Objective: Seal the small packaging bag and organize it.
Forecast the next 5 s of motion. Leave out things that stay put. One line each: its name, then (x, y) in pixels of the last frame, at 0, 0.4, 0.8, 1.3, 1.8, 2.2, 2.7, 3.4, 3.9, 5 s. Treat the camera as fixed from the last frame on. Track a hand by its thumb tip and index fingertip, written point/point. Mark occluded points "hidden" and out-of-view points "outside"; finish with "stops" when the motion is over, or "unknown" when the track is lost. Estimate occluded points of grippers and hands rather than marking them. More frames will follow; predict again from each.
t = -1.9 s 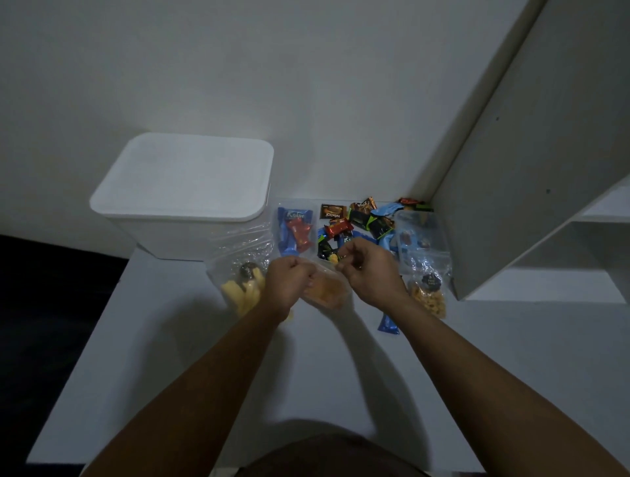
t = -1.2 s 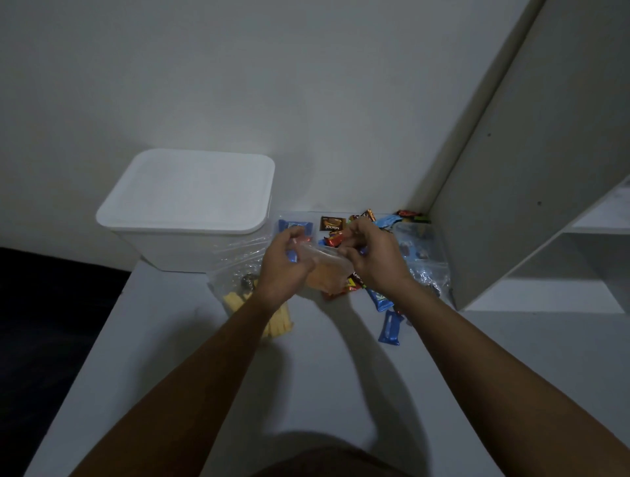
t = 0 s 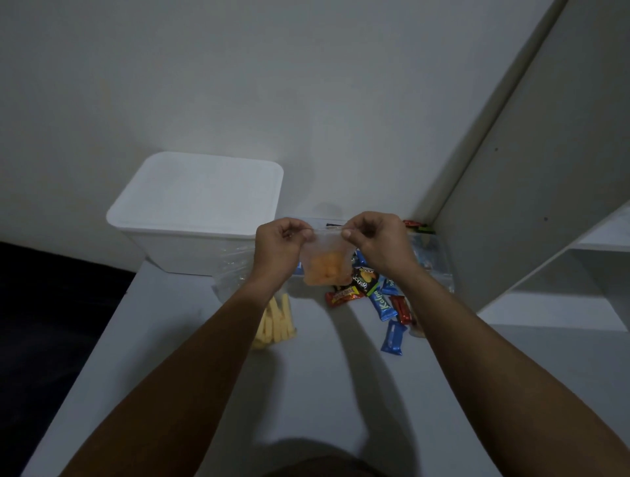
small zip bag of orange snacks: (326, 260) (323, 261) (327, 268) (332, 265) (328, 268) (327, 268) (321, 263) (311, 284) (275, 333) (272, 343)
left hand: (307, 233)/(313, 231) (312, 225)/(318, 225) (322, 233)/(323, 230) (321, 232)/(322, 229) (330, 236)/(331, 234) (338, 239)/(334, 232) (321, 233)/(318, 228) (288, 259)/(292, 257) (253, 321)/(249, 326) (262, 314)/(256, 319)
right hand: (345, 230)/(345, 232) (346, 228)/(346, 230) (343, 233)/(347, 237) (346, 233)/(349, 236) (338, 238)/(339, 236) (349, 236)/(349, 234) (353, 240)/(356, 240) (332, 250)/(336, 256) (293, 298)/(298, 300) (290, 308)/(288, 308)

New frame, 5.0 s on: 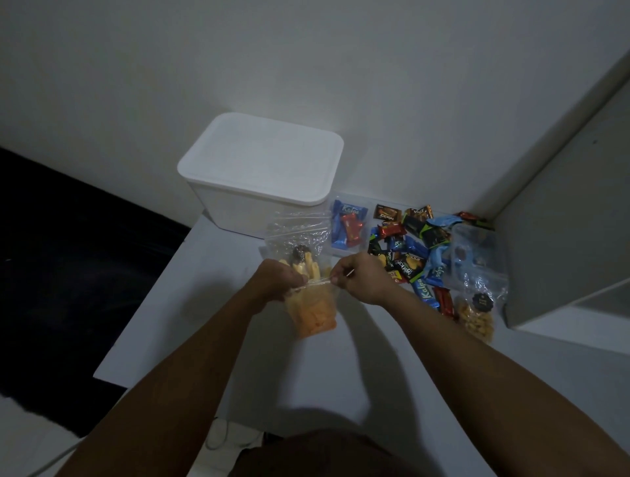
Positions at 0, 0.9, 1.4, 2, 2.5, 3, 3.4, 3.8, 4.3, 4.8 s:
small zip bag of orange snacks: (312, 309) (317, 309) (330, 314) stops
small zip bag of tan snacks with black label: (479, 306) (479, 306) (479, 306) (500, 300) (521, 298) (498, 288) (441, 294) (405, 315) (407, 299) (404, 295)
left hand: (307, 279)/(300, 283) (314, 277)/(310, 282) (317, 253)/(312, 252) (458, 295)/(454, 289) (475, 320)/(482, 301) (441, 273)/(439, 277) (402, 287)/(402, 279) (386, 298)/(390, 297) (382, 278)/(381, 280) (381, 271)/(382, 271)
right hand: (334, 279)/(332, 278) (335, 286)/(327, 284) (370, 264)/(366, 256) (489, 298)/(501, 296) (496, 307)/(504, 306) (485, 276)/(473, 280) (433, 267)/(424, 277) (401, 282)/(404, 297) (408, 278)/(410, 286) (403, 274)/(409, 262)

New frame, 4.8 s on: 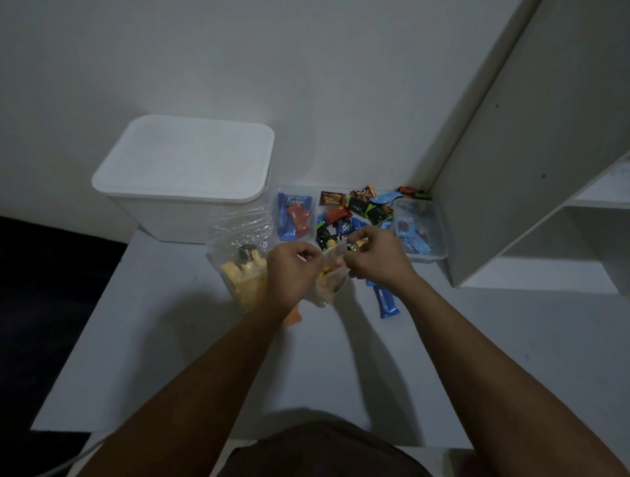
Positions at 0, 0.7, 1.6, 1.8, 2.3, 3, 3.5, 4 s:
small zip bag of tan snacks with black label: (332, 275) (329, 279) (328, 278) (331, 282) (333, 283) (329, 289) (313, 301) (291, 318)
left hand: (324, 256)/(325, 256) (320, 257)/(321, 253) (319, 258)/(323, 259) (322, 258)/(325, 257) (321, 262)/(323, 256) (307, 271)/(307, 264) (283, 290)/(283, 286) (266, 313)/(263, 307)
right hand: (346, 255)/(350, 243) (350, 249)/(349, 248) (338, 254)/(336, 257) (337, 257)/(336, 259) (340, 260)/(338, 262) (347, 264)/(347, 262) (326, 275)/(325, 271) (301, 288)/(298, 284)

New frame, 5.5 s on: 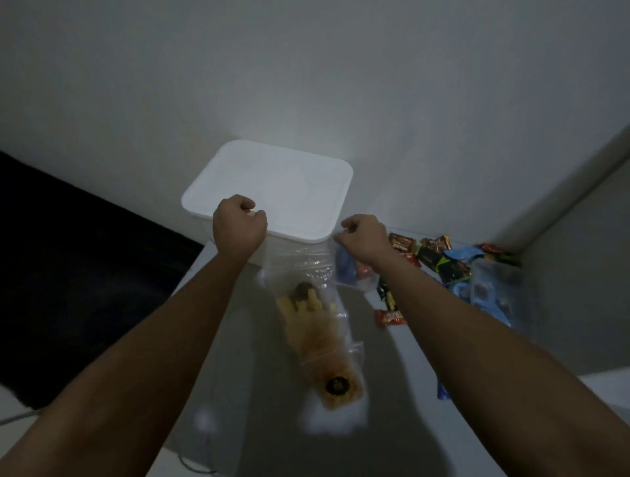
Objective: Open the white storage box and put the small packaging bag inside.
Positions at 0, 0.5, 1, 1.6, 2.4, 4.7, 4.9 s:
small zip bag of orange snacks: (319, 339) (319, 339) (319, 339) hidden hidden (305, 227) (309, 222)
small zip bag of tan snacks with black label: (336, 379) (336, 379) (336, 379) (336, 379) (336, 379) (322, 220) (325, 220)
white storage box lid: (271, 189) (269, 189) (242, 160) (157, 317) (179, 359) (213, 348) (213, 348)
left hand: (260, 212)/(253, 205) (195, 191)/(188, 196) (149, 160)/(142, 161) (91, 298)/(77, 314) (151, 336)/(128, 321) (309, 201)/(313, 205) (309, 193)/(313, 199)
right hand: (334, 233)/(342, 225) (330, 213)/(339, 213) (320, 188)/(324, 188) (217, 348)/(223, 343) (241, 358)/(254, 356) (314, 192)/(315, 192) (335, 177)/(336, 177)

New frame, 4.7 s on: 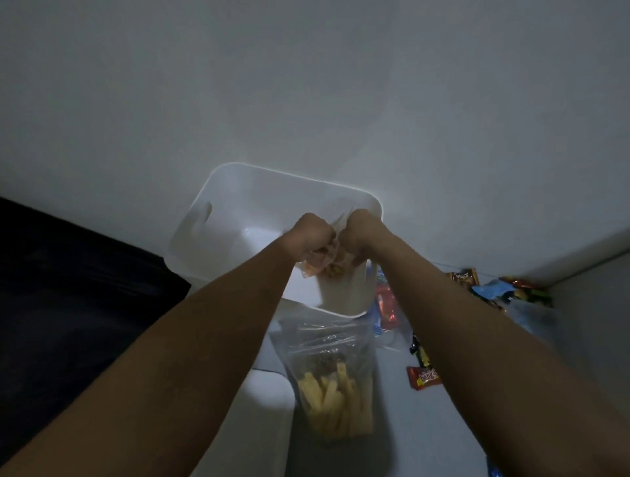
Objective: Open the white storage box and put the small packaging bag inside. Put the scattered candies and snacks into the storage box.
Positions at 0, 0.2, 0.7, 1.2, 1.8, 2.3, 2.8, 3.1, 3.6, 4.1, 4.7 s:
small zip bag of orange snacks: (313, 262) (319, 256) (322, 245) stops
zip bag of yellow snack sticks: (333, 386) (333, 386) (338, 390) (342, 411) (443, 373) (338, 250) (342, 278) (350, 276) stops
zip bag of dark snacks: hidden hidden hidden (311, 365) (320, 349) (295, 263) (315, 286) (317, 284) (323, 286) (317, 284) (317, 284)
clear tub of light blue candies: (534, 323) (534, 323) (534, 323) (534, 323) (534, 323) (534, 323) (534, 323) (534, 323) (534, 323) (534, 323) (533, 346)
left hand: (331, 244)/(333, 247) (331, 234)/(334, 240) (288, 317)/(283, 330) (322, 358)/(320, 340) (313, 290)/(316, 299) (289, 236)/(291, 240) (324, 279)/(324, 285) (330, 275)/(327, 275) (342, 279)/(329, 274) (382, 250)/(372, 238) (521, 360)/(525, 356)
right hand: (341, 238)/(342, 237) (372, 222)/(369, 218) (369, 358)/(377, 339) (370, 398)/(370, 359) (531, 332)/(511, 340) (380, 253)/(368, 253) (347, 266)/(363, 261) (363, 259)/(377, 239) (362, 268)/(378, 242) (434, 290)/(440, 287) (556, 374)/(570, 382)

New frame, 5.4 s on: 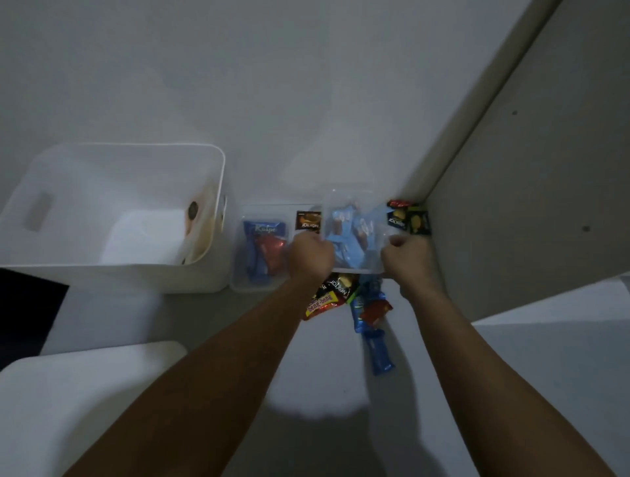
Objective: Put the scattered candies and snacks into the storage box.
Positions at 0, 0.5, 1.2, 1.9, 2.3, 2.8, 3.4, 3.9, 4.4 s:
clear tub of light blue candies: (352, 232) (264, 241) (278, 245) (227, 147) (107, 184) (122, 228) (99, 230) (100, 225) (100, 225)
clear tub of blue and red snacks: (264, 250) (270, 260) (280, 274) (229, 200) (105, 231) (125, 256) (105, 249) (119, 243) (134, 237)
left hand: (322, 242)/(322, 245) (256, 274)/(240, 261) (257, 255)/(250, 260) (181, 146)/(188, 159) (56, 183)/(61, 195) (69, 214)/(73, 213) (14, 198)/(21, 205) (150, 159)/(146, 136) (328, 300)/(322, 254)
right hand: (381, 251)/(373, 250) (303, 259)/(297, 263) (293, 268)/(289, 258) (254, 162)/(259, 165) (120, 201)/(135, 200) (129, 245)/(129, 244) (97, 248)/(109, 242) (210, 185)/(222, 192) (358, 300)/(361, 270)

